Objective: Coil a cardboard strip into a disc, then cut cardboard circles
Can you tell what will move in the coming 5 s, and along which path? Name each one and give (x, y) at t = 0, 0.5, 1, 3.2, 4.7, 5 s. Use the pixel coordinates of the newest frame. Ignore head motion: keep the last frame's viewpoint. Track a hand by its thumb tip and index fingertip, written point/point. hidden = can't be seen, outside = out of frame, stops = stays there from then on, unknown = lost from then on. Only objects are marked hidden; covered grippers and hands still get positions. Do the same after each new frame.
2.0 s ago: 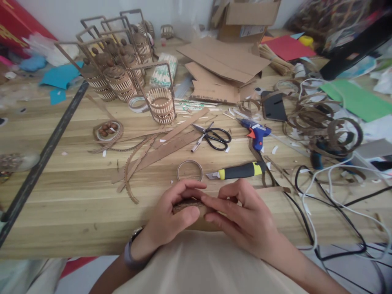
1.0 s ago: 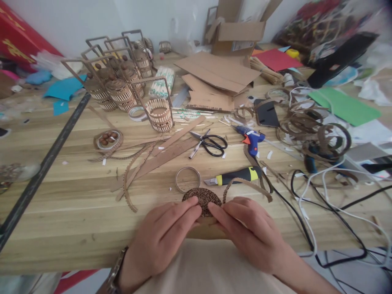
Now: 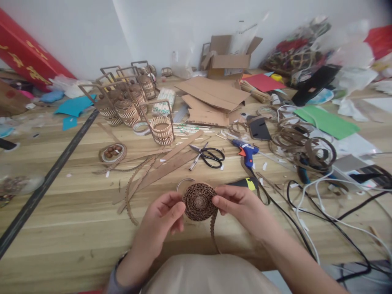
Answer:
coiled corrugated cardboard disc: (200, 202) (200, 206) (199, 203) (159, 200) (190, 221) (188, 217)
left hand: (187, 199)/(186, 199) (197, 199)/(194, 206) (204, 226)/(198, 194) (173, 208)/(161, 185) (200, 252)/(200, 204) (197, 241)/(197, 201)
right hand: (208, 199)/(206, 204) (206, 196)/(205, 202) (220, 201)/(209, 204) unknown

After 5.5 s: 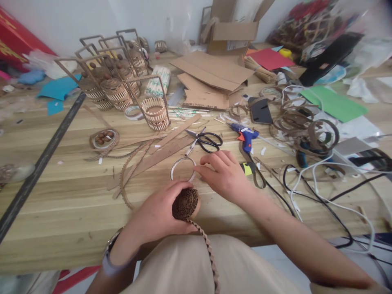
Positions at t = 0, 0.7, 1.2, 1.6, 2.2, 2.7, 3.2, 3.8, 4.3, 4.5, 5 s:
coiled corrugated cardboard disc: (186, 204) (189, 209) (185, 193) (187, 199) (188, 199) (190, 200) (190, 201) (190, 201) (190, 201) stops
small white piece of tape: hidden hidden (205, 178) (199, 190) (202, 183) (200, 183) (199, 181) (201, 185) (198, 185) (198, 186) (196, 189)
left hand: (195, 227)/(195, 188) (199, 244)/(198, 194) (200, 213)/(191, 175) (200, 217)/(196, 179) (201, 214)/(199, 181) (204, 214)/(202, 182) (205, 215)/(201, 184) (200, 214)/(202, 182) (202, 215)/(201, 184) (201, 214)/(201, 183) (201, 218)/(195, 184)
right hand: (201, 167)/(196, 171) (206, 165)/(205, 169) (207, 178)/(211, 148) (201, 191)/(205, 158) (202, 184)/(201, 181) (198, 183)/(196, 179) (197, 185)/(199, 184) (200, 183)/(199, 183) (196, 186)/(199, 186) (196, 186)/(199, 185) (193, 191)/(193, 184)

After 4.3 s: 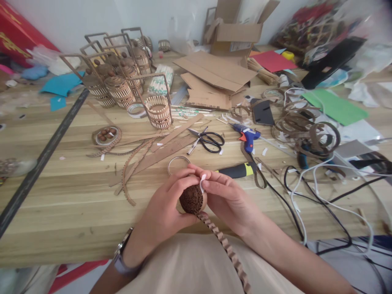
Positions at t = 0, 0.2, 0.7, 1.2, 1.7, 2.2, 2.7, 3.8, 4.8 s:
coiled corrugated cardboard disc: (192, 198) (192, 198) (192, 201) (194, 203) (196, 207) (193, 198) stops
small white piece of tape: (202, 182) (202, 183) (199, 186) (202, 194) (203, 195) (199, 188) (201, 188) hidden hidden
left hand: (204, 212)/(204, 181) (203, 212)/(204, 181) (203, 216)/(198, 181) (201, 217)/(196, 185) (198, 213)/(205, 190) (188, 201)/(197, 180) (191, 199)/(200, 179) (190, 201)/(203, 181) (185, 202)/(202, 181)
right hand: (200, 182)/(203, 183) (200, 182)/(202, 182) (196, 188)/(196, 181) (198, 189)/(199, 189) (198, 198)/(191, 184) (207, 186)/(201, 190) (207, 184)/(204, 193) (210, 184)/(206, 197) (207, 187)/(204, 196)

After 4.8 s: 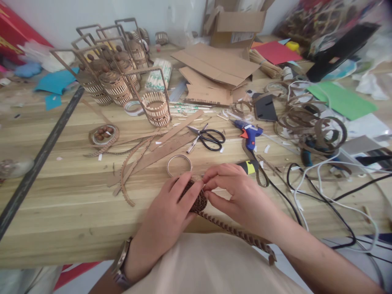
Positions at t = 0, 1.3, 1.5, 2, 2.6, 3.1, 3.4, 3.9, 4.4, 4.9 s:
left hand: (185, 202)/(201, 181) (184, 200)/(200, 180) (185, 200)/(201, 180) (185, 204)/(204, 176) (192, 203)/(203, 178) (193, 204)/(199, 175) (191, 203)/(194, 172) (188, 200)/(190, 169) (197, 205)/(202, 178) (192, 201)/(193, 174)
right hand: (207, 188)/(204, 197) (210, 187)/(206, 194) (211, 187)/(209, 195) (224, 166)/(223, 174) (298, 150)/(293, 150) (303, 151)/(295, 150) (292, 149)/(287, 144) (221, 216)/(218, 218) (213, 205)/(214, 203) (254, 153)/(250, 146)

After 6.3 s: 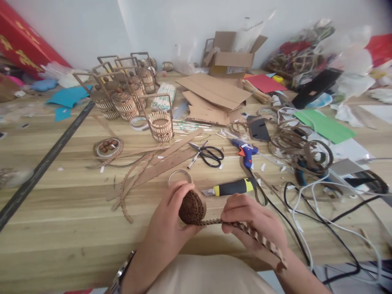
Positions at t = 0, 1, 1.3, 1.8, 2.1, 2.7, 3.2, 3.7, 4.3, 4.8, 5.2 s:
coiled corrugated cardboard disc: (192, 207) (202, 217) (198, 214) (204, 216) (204, 213) (195, 197) (159, 124) (158, 117) (179, 181) (202, 205) (186, 201)
left hand: (191, 217)/(195, 188) (186, 217)/(207, 199) (199, 219)/(196, 186) (192, 219)/(208, 198) (194, 217)/(206, 195) (178, 203)/(196, 177) (154, 136)/(151, 125) (153, 141)/(155, 137) (185, 189)/(181, 160) (203, 214)/(208, 190) (191, 209)/(187, 185)
right hand: (220, 223)/(219, 222) (205, 216)/(216, 222) (208, 213)/(212, 225) (209, 204)/(209, 218) (209, 199)/(213, 213) (203, 190)/(204, 198) (170, 118)/(170, 121) (163, 109)/(164, 113) (182, 185)/(193, 189) (220, 217)/(222, 223) unknown

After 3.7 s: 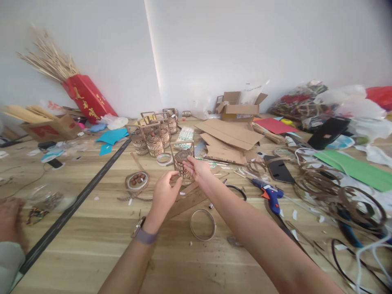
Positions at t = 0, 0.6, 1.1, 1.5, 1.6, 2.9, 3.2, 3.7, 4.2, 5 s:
coiled corrugated cardboard disc: (183, 157) (206, 223) (232, 256) (213, 248) (208, 249) (219, 277) (213, 266) (216, 264) (220, 268) (226, 273)
thin roll of double-sided tape: (203, 225) (203, 225) (203, 225) (203, 225) (203, 225) (211, 226) (205, 222) (208, 220) (207, 221) (216, 226)
left hand: (179, 178)/(180, 175) (210, 234)/(206, 200) (233, 270)/(235, 237) (219, 260)/(212, 228) (215, 260)/(207, 230) outside/(226, 245) (219, 293)/(218, 237) (220, 290)/(220, 237) (226, 293)/(222, 237) outside/(231, 240)
right hand: (188, 151)/(188, 153) (210, 228)/(220, 233) (256, 274)/(258, 285) unknown

